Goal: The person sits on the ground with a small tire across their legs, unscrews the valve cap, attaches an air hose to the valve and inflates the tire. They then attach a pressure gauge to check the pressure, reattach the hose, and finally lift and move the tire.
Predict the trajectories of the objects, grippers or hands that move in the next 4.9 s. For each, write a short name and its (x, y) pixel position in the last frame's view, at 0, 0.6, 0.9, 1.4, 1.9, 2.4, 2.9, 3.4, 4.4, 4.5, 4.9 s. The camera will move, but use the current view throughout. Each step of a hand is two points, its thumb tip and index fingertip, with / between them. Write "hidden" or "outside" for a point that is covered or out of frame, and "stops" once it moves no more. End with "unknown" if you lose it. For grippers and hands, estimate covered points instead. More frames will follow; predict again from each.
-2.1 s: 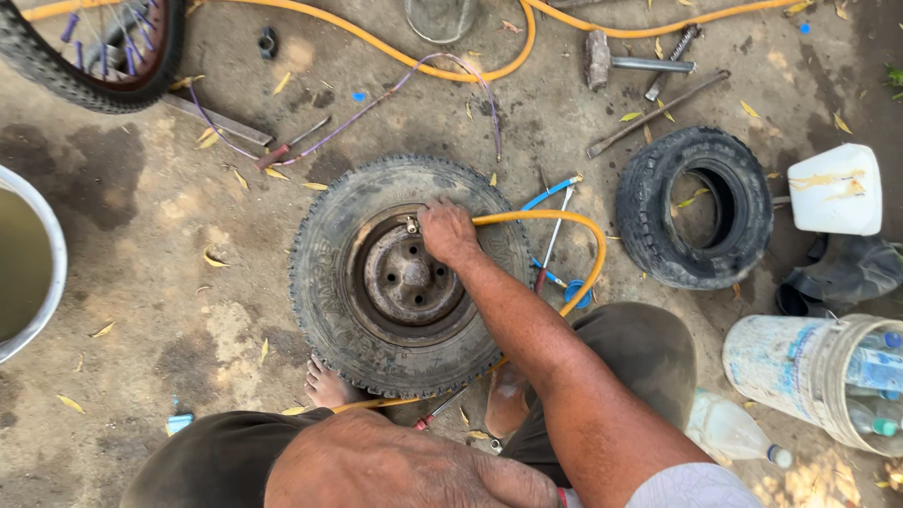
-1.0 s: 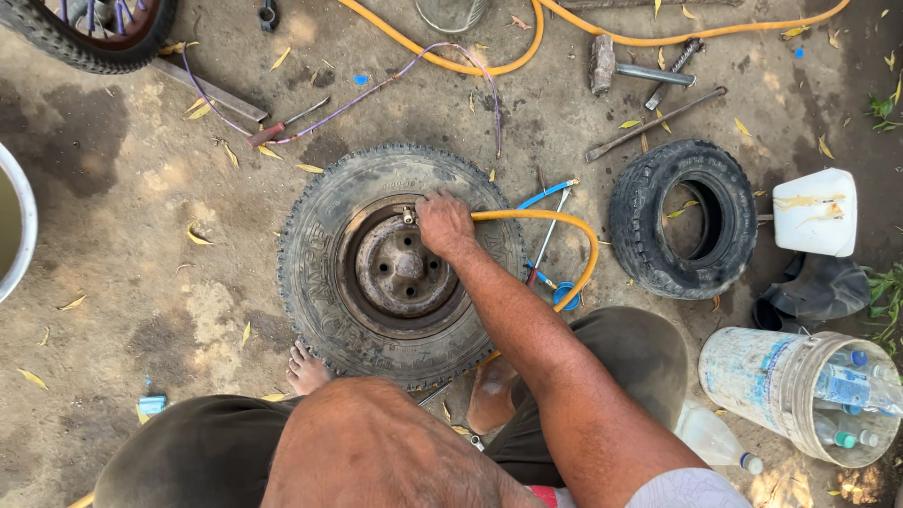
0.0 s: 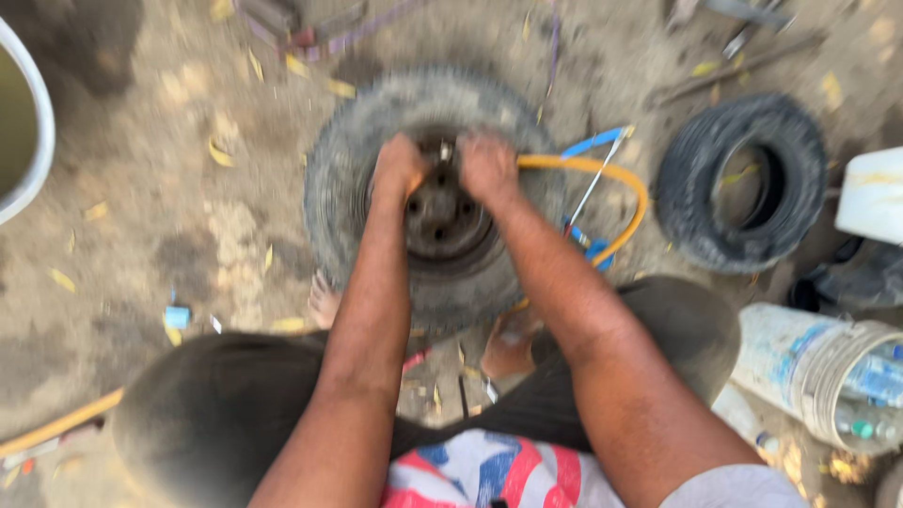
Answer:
left hand: (434, 152)/(429, 142) (452, 164)/(440, 147) (454, 159)/(442, 147) (453, 154)/(436, 143) (449, 154)/(436, 139) stops

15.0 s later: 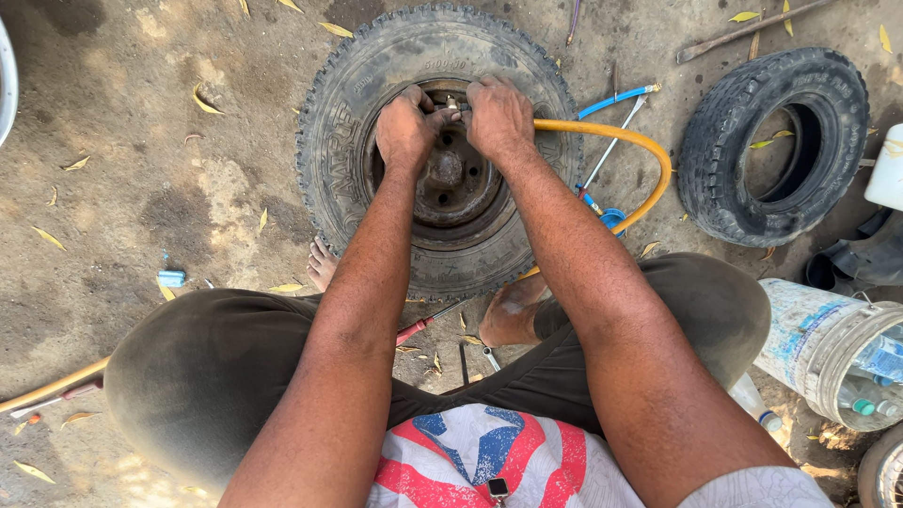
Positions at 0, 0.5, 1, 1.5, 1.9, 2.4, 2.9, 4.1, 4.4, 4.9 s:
yellow air hose: (607, 130) (604, 129) (605, 128) (605, 128) (605, 127) (607, 126) (607, 126) (609, 131) (609, 132) (566, 116)
right hand: (467, 116)/(476, 101) (467, 115)/(477, 101) (467, 114)/(476, 99) (468, 115)/(477, 101) (467, 115)/(474, 98) (465, 110)/(474, 94) (467, 113)/(475, 100) (476, 109)/(471, 102) (473, 108)/(468, 100) (631, 98)/(634, 109)

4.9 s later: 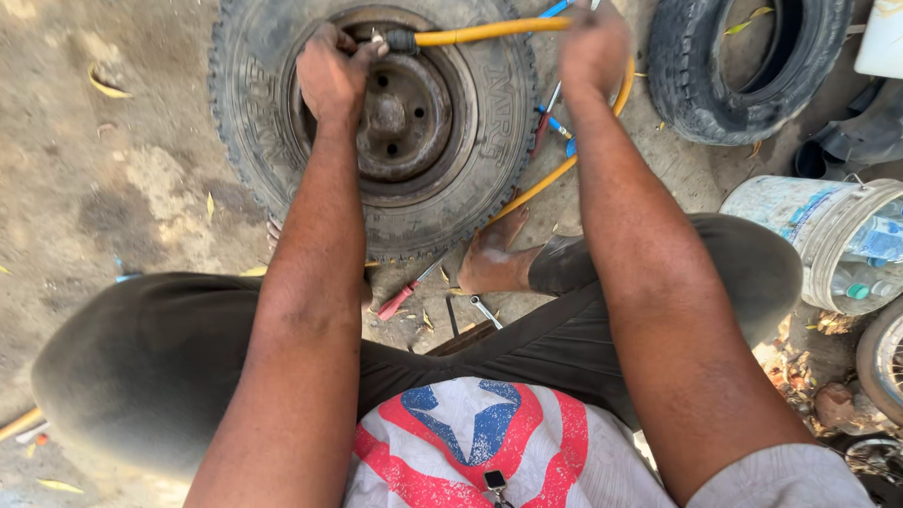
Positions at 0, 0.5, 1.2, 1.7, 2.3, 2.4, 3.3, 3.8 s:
yellow air hose: (508, 27) (522, 23) (514, 10) (574, 8) stops
pressure gauge with blue hose: (559, 128) (559, 11) (568, 83) (412, 138) (387, 143) (391, 144) (408, 154) (398, 141)
left hand: (386, 41)/(349, 46) (387, 52)/(353, 54) (402, 16)/(379, 10) (253, 27)/(353, 26) (369, 90)/(352, 105) (373, 93)/(353, 105) (379, 107)/(366, 127) (372, 95)/(355, 112)
right hand: outside/(587, 6) (552, 74)/(552, 86) (542, 100)/(553, 119) (434, 81)/(428, 113) outside outside (391, 40)/(399, 32) (383, 28)/(392, 20)

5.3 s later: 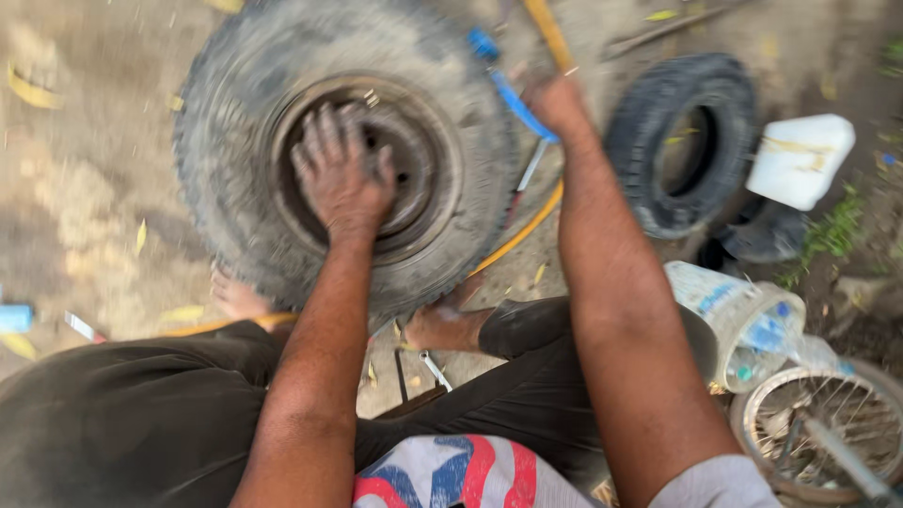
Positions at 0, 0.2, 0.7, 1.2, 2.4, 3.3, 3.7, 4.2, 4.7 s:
yellow air hose: (553, 40) (548, 19) (587, 79) (462, 104) (459, 90) (465, 85) (469, 85) (473, 89) (465, 94)
pressure gauge with blue hose: (514, 102) (519, 224) stops
left hand: (384, 148)/(344, 106) (389, 159)/(354, 114) (386, 143)/(355, 101) (385, 138)/(353, 95) (412, 34)/outside (414, 33)/outside (417, 34)/outside (420, 38)/outside (411, 48)/outside
right hand: (520, 57)/(525, 70) (533, 3)/outside (543, 23)/(545, 15) (464, 113)/(496, 113) (454, 99)/(491, 95) (462, 94)/(498, 91) (464, 93)/(502, 93) (468, 97)/(507, 98) (461, 104)/(497, 103)

